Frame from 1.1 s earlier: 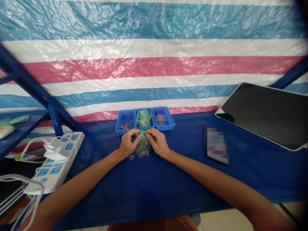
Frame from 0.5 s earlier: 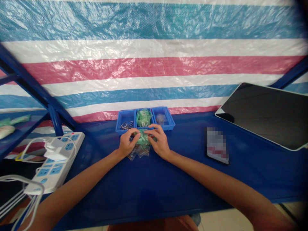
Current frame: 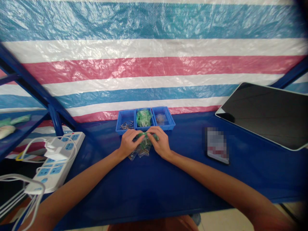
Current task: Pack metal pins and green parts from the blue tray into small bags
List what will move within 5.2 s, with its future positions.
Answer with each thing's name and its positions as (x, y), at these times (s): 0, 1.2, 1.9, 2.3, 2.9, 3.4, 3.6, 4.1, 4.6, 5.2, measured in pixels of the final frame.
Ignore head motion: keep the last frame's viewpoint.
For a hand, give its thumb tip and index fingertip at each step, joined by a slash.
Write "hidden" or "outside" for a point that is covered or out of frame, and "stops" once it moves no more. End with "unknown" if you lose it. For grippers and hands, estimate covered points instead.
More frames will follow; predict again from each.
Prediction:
left hand: (143, 137)/(143, 134) (140, 137)/(141, 135) (141, 136)/(145, 132) (140, 136)/(140, 131) (137, 136)/(142, 132) (138, 135)/(141, 133) (140, 137)/(141, 134) (139, 135)/(138, 134) (136, 139)/(143, 134) (142, 138)/(140, 138)
right hand: (150, 134)/(147, 134) (151, 135)/(146, 133) (150, 135)/(147, 132) (147, 136)/(147, 139) (150, 134)/(151, 125) (147, 138)/(145, 134) (147, 137)/(147, 137) (152, 135)/(147, 129) (151, 136)/(145, 134) (149, 136)/(148, 138)

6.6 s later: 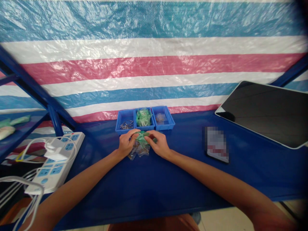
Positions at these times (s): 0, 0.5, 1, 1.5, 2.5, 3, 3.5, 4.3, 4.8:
small bag of green parts: (141, 136) (147, 120) (143, 119) stops
small clear plastic bag: hidden (132, 154) (132, 154) (132, 154) (134, 147) (136, 144) (142, 134) (145, 132) (143, 134)
left hand: (137, 135)/(139, 132) (133, 131)/(135, 127) (133, 132)/(136, 130) (133, 132)/(136, 131) (138, 152)/(136, 144) (140, 141)/(136, 141) (141, 131)/(140, 132) (142, 134)/(141, 131) (140, 134)/(141, 133)
right hand: (145, 138)/(144, 136) (150, 120)/(151, 122) (147, 120)/(143, 114) (148, 121)/(147, 121) (151, 144)/(151, 133) (153, 138)/(150, 133) (146, 133)/(144, 134) stops

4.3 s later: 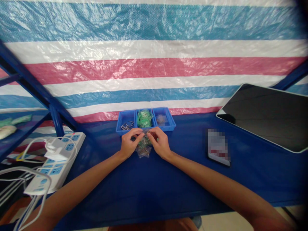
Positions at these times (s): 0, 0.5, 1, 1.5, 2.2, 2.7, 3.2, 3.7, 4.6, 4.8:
small clear plastic bag: (146, 133) (144, 136) (144, 138) (145, 137) (145, 136) (144, 135) (144, 136) (145, 135) (161, 120) (161, 120)
right hand: (149, 134)/(148, 135) (149, 136)/(146, 135) (146, 138)/(146, 140) (148, 135)/(146, 135) (147, 136)/(148, 140) (147, 137)/(148, 132) (150, 136)/(145, 131) (148, 137)/(146, 133) (163, 119)/(166, 113) (158, 121)/(155, 119)

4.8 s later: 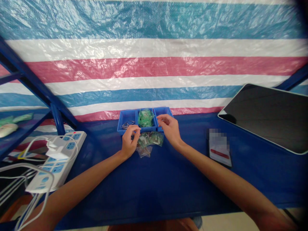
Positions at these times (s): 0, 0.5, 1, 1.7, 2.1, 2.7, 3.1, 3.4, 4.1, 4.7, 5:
metal pin: hidden hidden (150, 137) (147, 133) stops
left hand: (139, 133)/(140, 130) (139, 133)/(141, 132) (140, 133)/(142, 133) (137, 132)/(139, 131) (141, 132)/(142, 130) (144, 133)/(145, 132) (143, 132)/(144, 131) (142, 131)/(143, 132) (143, 133)/(144, 134) stops
right hand: (160, 121)/(157, 118) (151, 141)/(152, 137) (150, 139)/(152, 139) (150, 130)/(148, 129) (151, 130)/(149, 129) (153, 130)/(149, 130) (151, 132)/(151, 131) (151, 132)/(150, 132) (152, 132)/(150, 131) (152, 132)/(151, 133) (152, 132)/(150, 134)

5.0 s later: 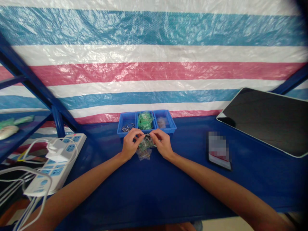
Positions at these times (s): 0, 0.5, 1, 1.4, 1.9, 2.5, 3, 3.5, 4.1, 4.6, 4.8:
left hand: (144, 136)/(144, 136) (143, 136)/(143, 137) (145, 137)/(144, 136) (144, 136)/(144, 137) (145, 137)/(144, 135) (144, 136)/(144, 137) (145, 138)/(144, 137) (144, 138)/(144, 138) (144, 138)/(146, 136) (141, 135)/(144, 129) (141, 136)/(145, 127)

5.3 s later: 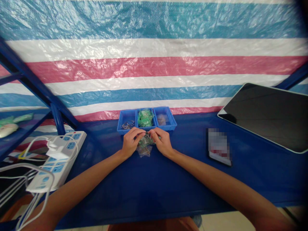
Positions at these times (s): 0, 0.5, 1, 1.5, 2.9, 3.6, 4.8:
left hand: (144, 135)/(146, 133) (143, 134)/(144, 132) (140, 132)/(141, 137) (140, 132)/(140, 136) (144, 135)/(144, 133) (143, 134)/(144, 135) (132, 127)/(132, 126)
right hand: (152, 132)/(149, 136) (147, 137)/(146, 136) (150, 133)/(149, 137) stops

